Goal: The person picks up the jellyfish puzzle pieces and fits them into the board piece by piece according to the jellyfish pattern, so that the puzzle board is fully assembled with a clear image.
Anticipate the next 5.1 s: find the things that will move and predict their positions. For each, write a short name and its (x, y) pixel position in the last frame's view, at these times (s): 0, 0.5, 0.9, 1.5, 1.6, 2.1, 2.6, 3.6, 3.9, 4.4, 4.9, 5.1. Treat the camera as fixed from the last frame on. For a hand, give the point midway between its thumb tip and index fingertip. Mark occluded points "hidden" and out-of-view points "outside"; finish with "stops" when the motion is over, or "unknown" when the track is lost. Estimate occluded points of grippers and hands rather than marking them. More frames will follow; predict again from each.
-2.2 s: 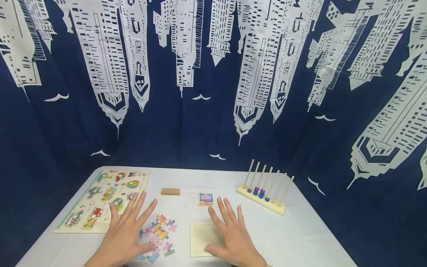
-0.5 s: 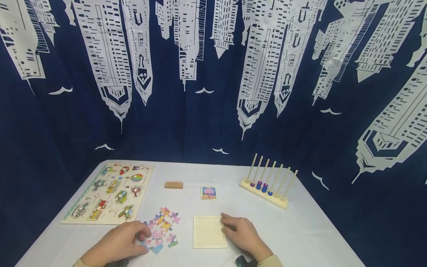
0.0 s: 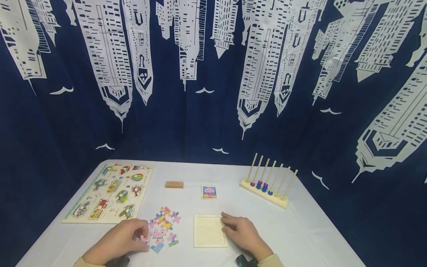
blue corner jigsaw piece with pink patch: (145, 240) (151, 231) (158, 230) (177, 225) (184, 224) (210, 225) (214, 226) (219, 221) stops
left hand: (152, 244) (160, 224) (164, 225) (185, 221) (190, 220) (215, 226) (217, 228) (221, 225) (221, 224) (178, 210) (160, 210) (161, 214)

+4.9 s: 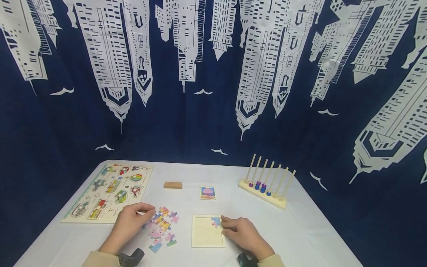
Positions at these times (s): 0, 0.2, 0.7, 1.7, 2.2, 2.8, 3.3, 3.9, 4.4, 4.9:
pink jellyfish face jigsaw piece: (155, 234) (155, 234) (157, 234) (156, 233) (155, 225) (159, 223) (183, 225) (206, 222) stops
left hand: (159, 210) (159, 214) (160, 232) (161, 232) (163, 223) (167, 217) (186, 222) (208, 220) stops

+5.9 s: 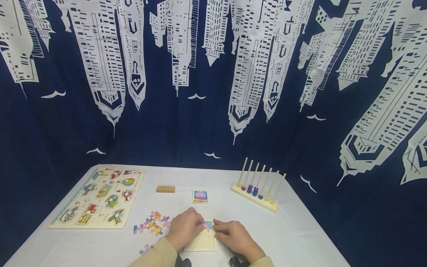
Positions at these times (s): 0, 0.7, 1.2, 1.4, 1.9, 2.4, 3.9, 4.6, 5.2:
light blue corner jigsaw piece with pink tabs: (145, 251) (145, 251) (145, 251) (145, 251) (145, 251) (147, 249) (150, 237) (157, 226) (165, 227)
left hand: (209, 226) (205, 228) (165, 215) (149, 212) (154, 233) (155, 245) (158, 228) (160, 222) (170, 226)

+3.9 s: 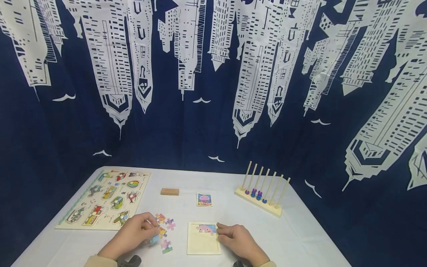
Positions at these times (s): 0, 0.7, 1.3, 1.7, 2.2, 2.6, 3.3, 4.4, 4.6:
light blue corner jigsaw piece with pink tabs: (155, 238) (162, 228) (170, 228) (184, 229) (195, 228) stops
left hand: (163, 230) (164, 223) (175, 228) (188, 224) (199, 225) (199, 226) (200, 225) (162, 201) (152, 207)

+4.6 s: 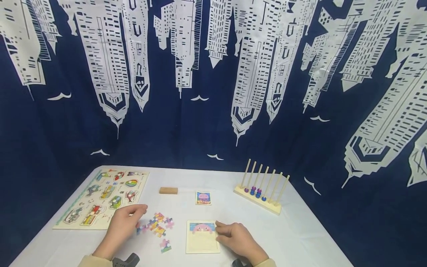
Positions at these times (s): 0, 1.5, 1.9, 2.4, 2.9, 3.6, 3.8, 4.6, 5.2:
pink and dark blue edge jigsaw piece: (142, 229) (141, 229) (142, 231) (144, 234) (144, 233) (145, 232) (144, 232) (151, 231) (182, 235)
left hand: (150, 207) (147, 230) (148, 231) (146, 231) (148, 225) (152, 232) (151, 232) (156, 222) (187, 228)

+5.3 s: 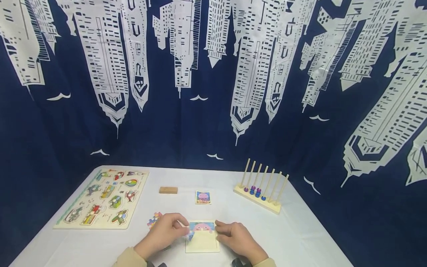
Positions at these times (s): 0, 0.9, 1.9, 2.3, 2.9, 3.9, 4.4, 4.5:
pink and dark blue edge jigsaw piece: (189, 234) (212, 232) stops
left hand: (194, 227) (214, 232) (212, 230) (213, 228) (163, 217) (151, 222) (152, 225) (152, 227)

